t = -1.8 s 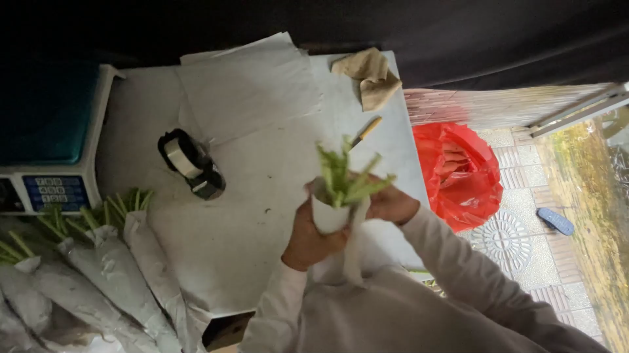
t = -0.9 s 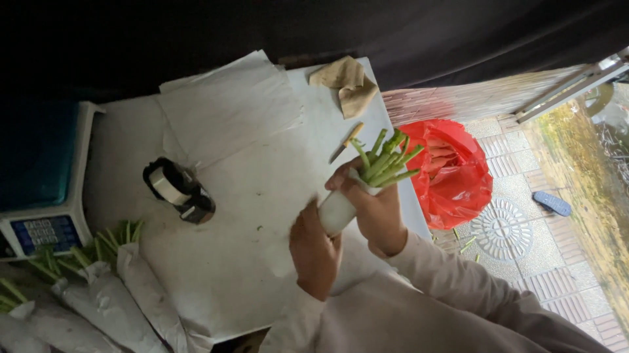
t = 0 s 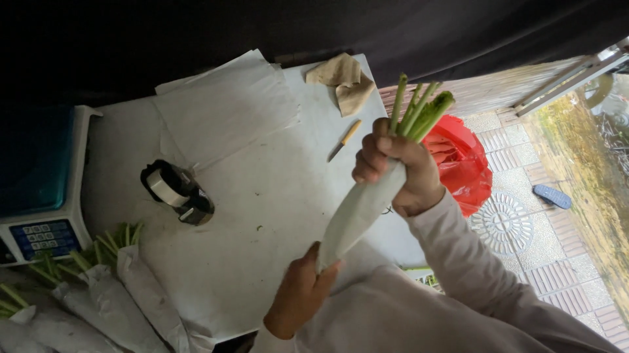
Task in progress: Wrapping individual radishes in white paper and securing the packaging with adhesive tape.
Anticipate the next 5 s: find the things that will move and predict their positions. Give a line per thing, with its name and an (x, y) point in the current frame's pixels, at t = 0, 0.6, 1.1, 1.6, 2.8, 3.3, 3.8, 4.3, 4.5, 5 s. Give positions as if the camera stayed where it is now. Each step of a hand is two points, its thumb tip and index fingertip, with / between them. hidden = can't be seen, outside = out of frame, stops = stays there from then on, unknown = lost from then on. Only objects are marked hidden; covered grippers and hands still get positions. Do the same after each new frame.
paper-wrapped white radish: (362, 208) (340, 206) (314, 204) (260, 184) (227, 236) (247, 230) (312, 189) (297, 203) (289, 203) (277, 210)
black tape dispenser: (178, 193) (178, 193) (178, 193) (178, 193) (170, 188) (162, 199) stops
left hand: (338, 262)/(331, 266) (345, 229)/(322, 203) (332, 238)/(308, 216) (281, 277)/(283, 280) (198, 222)/(202, 213) (228, 229)/(236, 225) (190, 221)/(201, 216) (185, 207)/(197, 203) (191, 212)/(202, 210) (192, 217)/(203, 214)
right hand: (380, 145)/(391, 150) (330, 170)/(332, 174) (285, 231)/(286, 209) (242, 191)/(240, 183) (203, 247)/(199, 241) (224, 243)/(220, 231) (291, 207)/(283, 178) (272, 220)/(234, 200) (260, 222)/(222, 208) (262, 244)/(227, 232)

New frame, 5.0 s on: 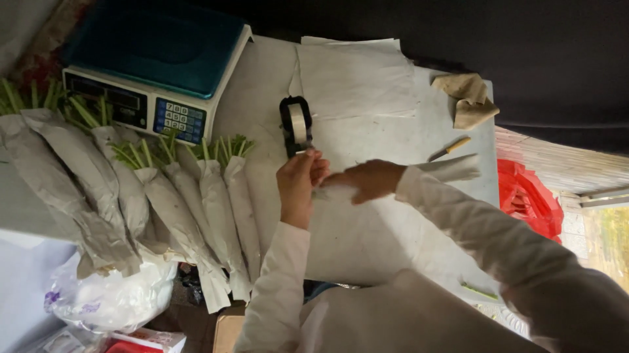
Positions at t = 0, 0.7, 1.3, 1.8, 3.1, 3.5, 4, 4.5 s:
paper-wrapped white radish: (378, 178) (348, 156) (344, 153) (341, 157) (356, 183) (359, 192) (379, 210) (385, 186)
left hand: (312, 151)/(320, 154) (314, 169)/(321, 171) (313, 177)/(317, 177) (309, 174)/(309, 173) (312, 161)/(310, 174) (315, 173)/(309, 181) (324, 188)/(331, 186) (335, 196)/(338, 190)
right hand: (352, 203)/(324, 180) (333, 176)/(314, 154) (330, 175)/(307, 152) (330, 174)/(313, 157) (342, 205)/(322, 188) (349, 213)/(327, 197) (376, 229)/(342, 210) (374, 207)/(358, 163)

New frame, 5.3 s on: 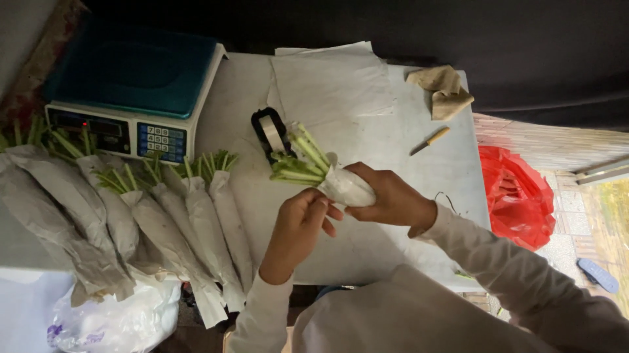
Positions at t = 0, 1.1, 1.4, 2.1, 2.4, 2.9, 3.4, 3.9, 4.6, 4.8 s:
paper-wrapped white radish: (359, 191) (375, 177) (355, 180) (340, 158) (307, 157) (311, 176) (320, 184) (347, 166) (321, 177) (312, 171)
left hand: (323, 201)/(336, 203) (339, 204)/(334, 185) (331, 215)/(320, 212) (250, 196)/(250, 195) (287, 177)/(281, 165) (287, 172)/(281, 165) (293, 187)/(304, 190) (293, 185)/(300, 187) (294, 186)/(302, 185) (296, 190)/(303, 191)
right hand: (346, 213)/(340, 177) (373, 161)/(382, 159) (372, 200)/(368, 189) (338, 173)/(332, 163) (295, 162)/(295, 158) (307, 190)/(304, 191) (305, 190)/(297, 184) (342, 181)/(339, 156) (323, 186)/(306, 171) (317, 179)/(297, 164)

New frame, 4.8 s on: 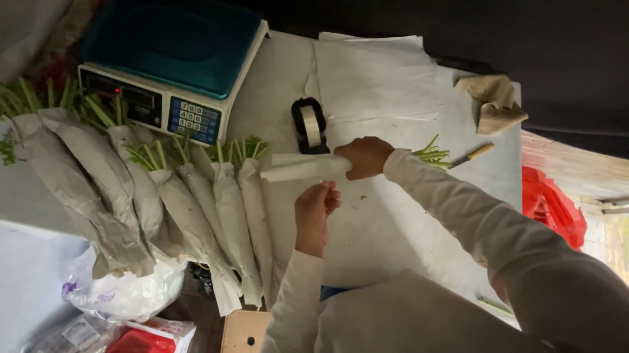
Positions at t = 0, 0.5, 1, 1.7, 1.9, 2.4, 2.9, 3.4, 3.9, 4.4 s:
paper-wrapped white radish: (346, 165) (347, 166) (352, 176) (352, 191) (351, 193) (360, 205) (373, 199) (361, 201) (344, 221) (357, 227)
left hand: (327, 183)/(334, 184) (326, 176)/(330, 176) (320, 166)/(312, 157) (325, 167)/(319, 184) (318, 173)/(320, 187) (333, 201)/(331, 207) (334, 200)/(340, 208) (341, 208)/(341, 217) (328, 221)/(329, 239) (350, 269)/(319, 224)
right hand: (350, 174)/(331, 155) (348, 179)/(335, 170) (355, 190)/(342, 183) (356, 203)/(339, 189) (353, 202)/(335, 186) (373, 212)/(355, 199) (380, 213)/(353, 188) (357, 220)/(342, 187) (349, 232)/(342, 208) (341, 253)/(348, 243)

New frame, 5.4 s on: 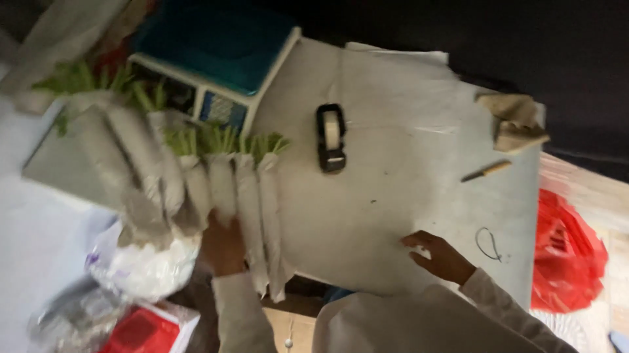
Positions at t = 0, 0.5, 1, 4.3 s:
white paper sheet: (398, 93) (398, 93) (383, 95) (441, 295)
large red plastic bag: (568, 253) (568, 253) (568, 253) (506, 253)
left hand: (233, 218)/(215, 213) (410, 141)/(414, 134) (456, 134)/(446, 124) (473, 270)/(475, 260)
right hand: (409, 253)/(400, 242) (454, 256)/(447, 256) (450, 266)/(448, 260) (516, 303)/(508, 292)

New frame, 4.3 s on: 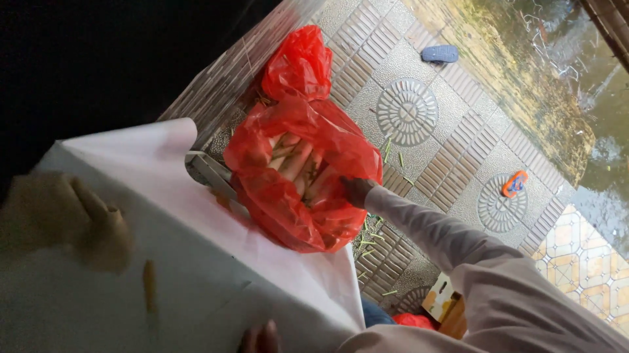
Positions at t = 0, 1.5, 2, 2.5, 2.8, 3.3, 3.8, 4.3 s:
large red plastic bag: (303, 175) (303, 168) (305, 173) (303, 176) (308, 182) (312, 221) stops
thick white radish with green stalks: hidden hidden hidden (307, 165) (340, 112) (251, 324) outside outside
slender white radish with green stalks: hidden hidden hidden (315, 172) (356, 149) outside (258, 276) outside
left hand: (283, 327)/(273, 324) (326, 222)/(325, 223) (307, 229)/(303, 235) (306, 232)/(301, 236) (312, 240)/(302, 213) outside/(243, 304) outside outside
right hand: (352, 190)/(341, 183) (321, 213)/(299, 199) (303, 198)/(295, 181) (316, 182)/(298, 150) (381, 106)/(366, 77) (275, 314)/(223, 289) (206, 250)/(211, 239) outside

